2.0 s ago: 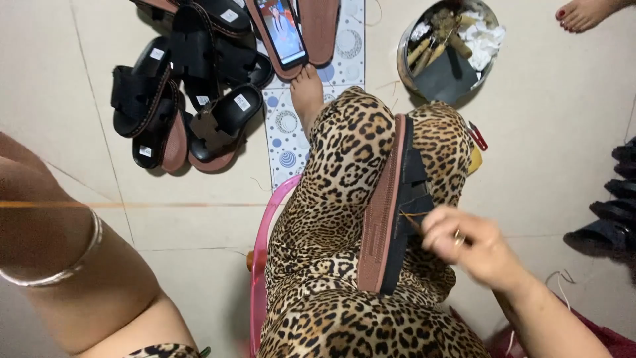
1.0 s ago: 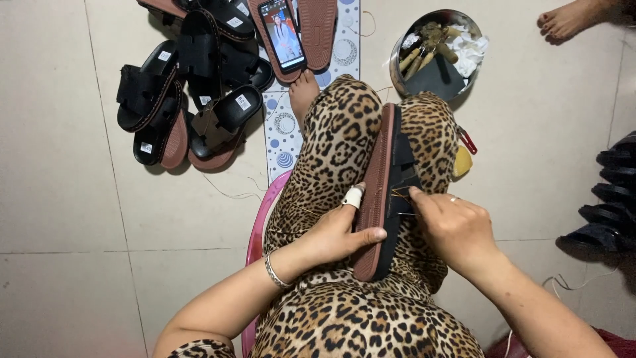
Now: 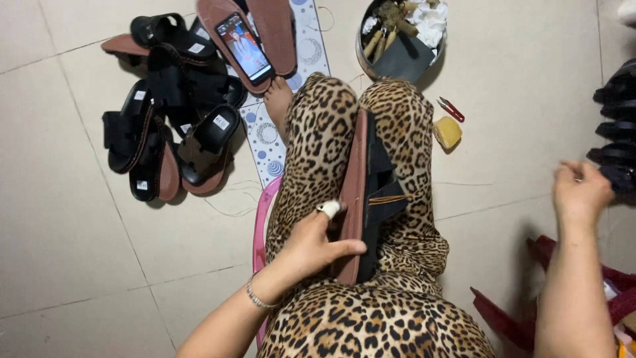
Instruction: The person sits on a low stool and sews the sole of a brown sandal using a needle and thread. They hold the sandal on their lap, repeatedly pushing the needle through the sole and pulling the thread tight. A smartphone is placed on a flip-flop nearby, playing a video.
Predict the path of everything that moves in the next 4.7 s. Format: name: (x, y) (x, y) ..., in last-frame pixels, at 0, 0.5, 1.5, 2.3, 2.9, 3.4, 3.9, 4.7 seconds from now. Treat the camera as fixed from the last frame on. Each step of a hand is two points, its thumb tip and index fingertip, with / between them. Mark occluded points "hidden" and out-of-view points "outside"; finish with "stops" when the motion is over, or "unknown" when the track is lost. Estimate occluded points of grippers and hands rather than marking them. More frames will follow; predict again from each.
brown-soled sandal with black strap: (362, 196) (364, 135) (360, 168) (363, 169) (358, 155) (360, 172) (361, 169) (365, 163)
wooden-handled sewing awl: (578, 177) (533, 181) (411, 192) (387, 179) (394, 178) (400, 177) (390, 178) (387, 172)
orange sewing thread: (397, 198) (385, 187) (384, 186) (348, 164) (372, 176) (333, 179) (348, 177) (356, 175)
left hand: (366, 247)/(343, 205) (353, 115)/(359, 107) (358, 198)/(350, 128) (318, 188)/(332, 177) (347, 167)/(335, 161) (253, 137)/(239, 117) (358, 206)/(348, 133) (359, 184)/(354, 186)
right hand: (565, 170)/(563, 163) (427, 234)/(420, 230) (421, 215)/(377, 189) (380, 186)/(379, 166) (487, 175)/(469, 161) (405, 189)/(379, 175) (399, 188)/(374, 181) (380, 176)/(377, 161)

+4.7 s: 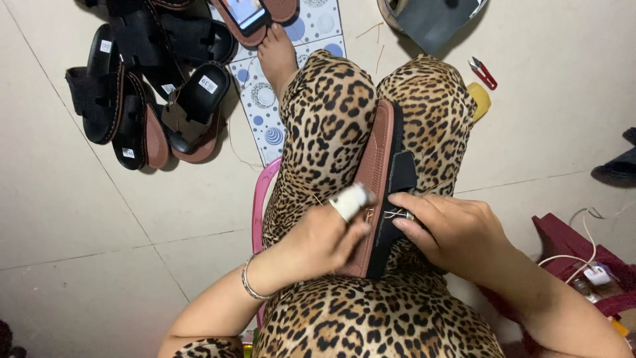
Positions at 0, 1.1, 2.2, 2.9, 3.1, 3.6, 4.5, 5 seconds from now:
wooden-handled sewing awl: (408, 215) (447, 211) hidden (462, 249) (469, 236) (494, 186) (421, 213) (411, 215)
orange sewing thread: (371, 214) (411, 215) (406, 206) (402, 219) (394, 223) (393, 206) (399, 207) (371, 212)
left hand: (374, 228)/(368, 224) (399, 218)/(384, 238) (348, 239)/(342, 257) (297, 95)/(321, 83) (273, 77)/(309, 75) (225, 94)/(246, 103) (369, 239)/(360, 157) (355, 235)/(347, 225)
right hand: (400, 219)/(397, 197) (430, 214)/(430, 225) (574, 151)/(581, 136) (436, 251)/(415, 230) (433, 265)/(416, 257) (486, 159)/(488, 145) (428, 229)/(393, 212) (399, 221)/(398, 199)

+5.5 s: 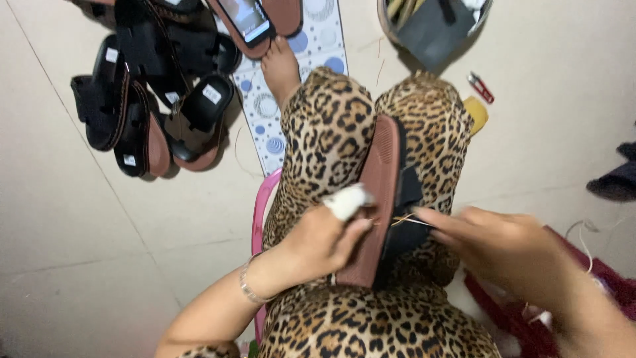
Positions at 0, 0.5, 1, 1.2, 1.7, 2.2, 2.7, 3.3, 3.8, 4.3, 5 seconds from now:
wooden-handled sewing awl: (429, 225) (450, 221) (440, 236) (441, 237) (443, 239) (446, 242) (534, 175) (430, 217) (384, 210) (407, 215) (452, 210)
orange sewing thread: (399, 220) (402, 214) (392, 232) (360, 218) (403, 210) (400, 234) (390, 211) (416, 197) (434, 171) (370, 213) (409, 207)
left hand: (370, 226)/(371, 207) (381, 235)/(372, 253) (389, 297)/(375, 297) (371, 324)/(372, 322) (349, 269)/(320, 281) (322, 88)/(354, 83) (200, 113)/(199, 121) (369, 242)/(365, 158) (377, 236)/(360, 157) (369, 220)/(369, 204) (385, 224)/(381, 245)
right hand: (454, 238)/(435, 216) (425, 223)/(421, 225) (412, 245)/(398, 243) (380, 243)/(369, 237) (589, 169)/(592, 154) (450, 266)/(427, 272) (518, 167)/(537, 129) (426, 223)/(397, 215) (388, 216)/(388, 204) (399, 221)/(397, 195) (424, 214)/(420, 211)

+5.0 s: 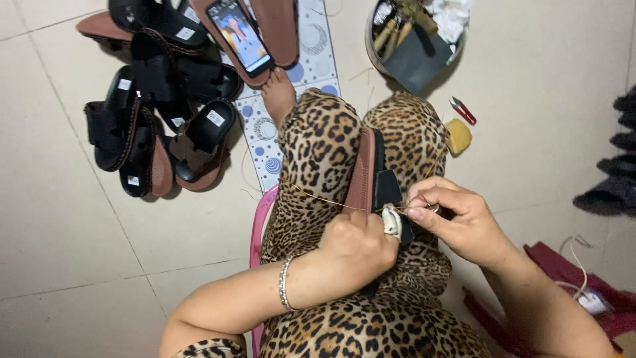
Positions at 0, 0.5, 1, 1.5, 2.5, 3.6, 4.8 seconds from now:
brown-soled sandal with black strap: (372, 199) (371, 200) (371, 202) (367, 212) (362, 203) (365, 206) (372, 199)
wooden-handled sewing awl: (437, 209) (434, 202) (425, 222) (592, 146) (484, 184) (398, 210) (443, 209)
orange sewing thread: (399, 210) (389, 206) (381, 220) (399, 209) (378, 208) (361, 205) (406, 208)
left hand: (377, 225)/(374, 245) (379, 230)/(374, 245) (396, 298)/(355, 269) (336, 212)/(345, 201) (229, 97)/(237, 118) (345, 228)/(346, 222) (389, 217)/(381, 237)
right hand: (412, 214)/(409, 211) (411, 207)/(403, 212) (399, 231)/(387, 233) (569, 144)/(570, 138) (465, 165)/(460, 169) (387, 219)/(387, 194) (424, 211)/(417, 208)

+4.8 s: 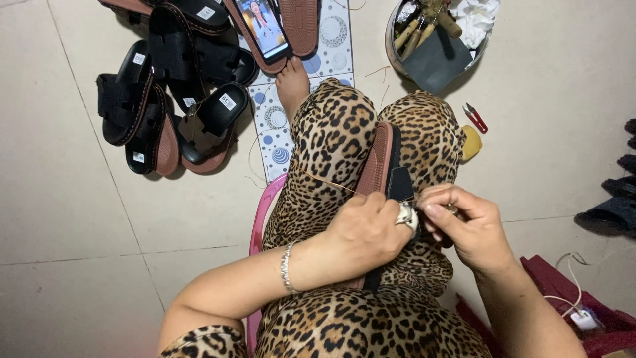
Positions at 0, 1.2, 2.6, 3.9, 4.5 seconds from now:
brown-soled sandal with black strap: (382, 194) (379, 195) (379, 195) (369, 200) (381, 204)
wooden-handled sewing awl: (451, 210) hidden (521, 174) (399, 198) (444, 216)
orange sewing thread: (413, 207) (361, 193) (391, 207) (364, 197) (408, 212)
left hand: (397, 213)/(387, 232) (374, 264)/(375, 270) (232, 79)/(225, 83) (360, 208)/(355, 162) (354, 189)/(352, 168)
right hand: (432, 210)/(424, 207) (385, 224)/(375, 217) (506, 159)/(531, 126) (392, 206)/(391, 184) (454, 229)/(430, 195)

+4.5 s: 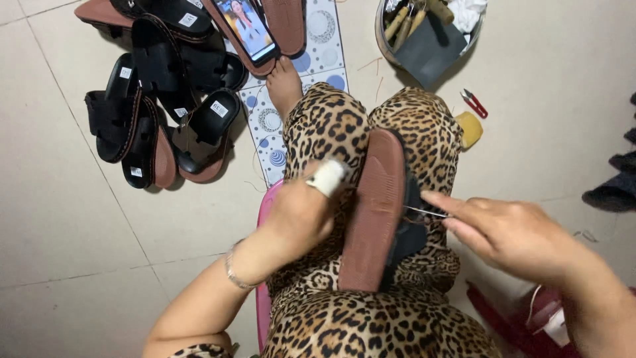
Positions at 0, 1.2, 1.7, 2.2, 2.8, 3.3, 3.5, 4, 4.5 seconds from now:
wooden-handled sewing awl: (447, 216) (476, 223) (455, 242) (462, 214) (446, 205) (585, 169) (499, 191) (448, 223) (532, 171)
orange sewing thread: (409, 215) (430, 217) (399, 215) (393, 215) (406, 200) (396, 208) (394, 208) (407, 214) (388, 212)
left hand: (352, 197)/(349, 174) (389, 228)/(386, 245) (396, 247)/(388, 257) (409, 296)/(397, 284) (398, 250)/(396, 231) (349, 239)/(311, 249) (351, 234)/(366, 242) (327, 48)/(346, 30) (223, 72)/(217, 75)
right hand: (458, 228)/(431, 195) (446, 210)/(442, 219) (420, 238)/(418, 219) (433, 217)/(425, 215) (424, 186)/(425, 186) (571, 160)/(570, 149) (470, 179)/(467, 163) (447, 246)/(420, 251) (515, 159)/(538, 123)

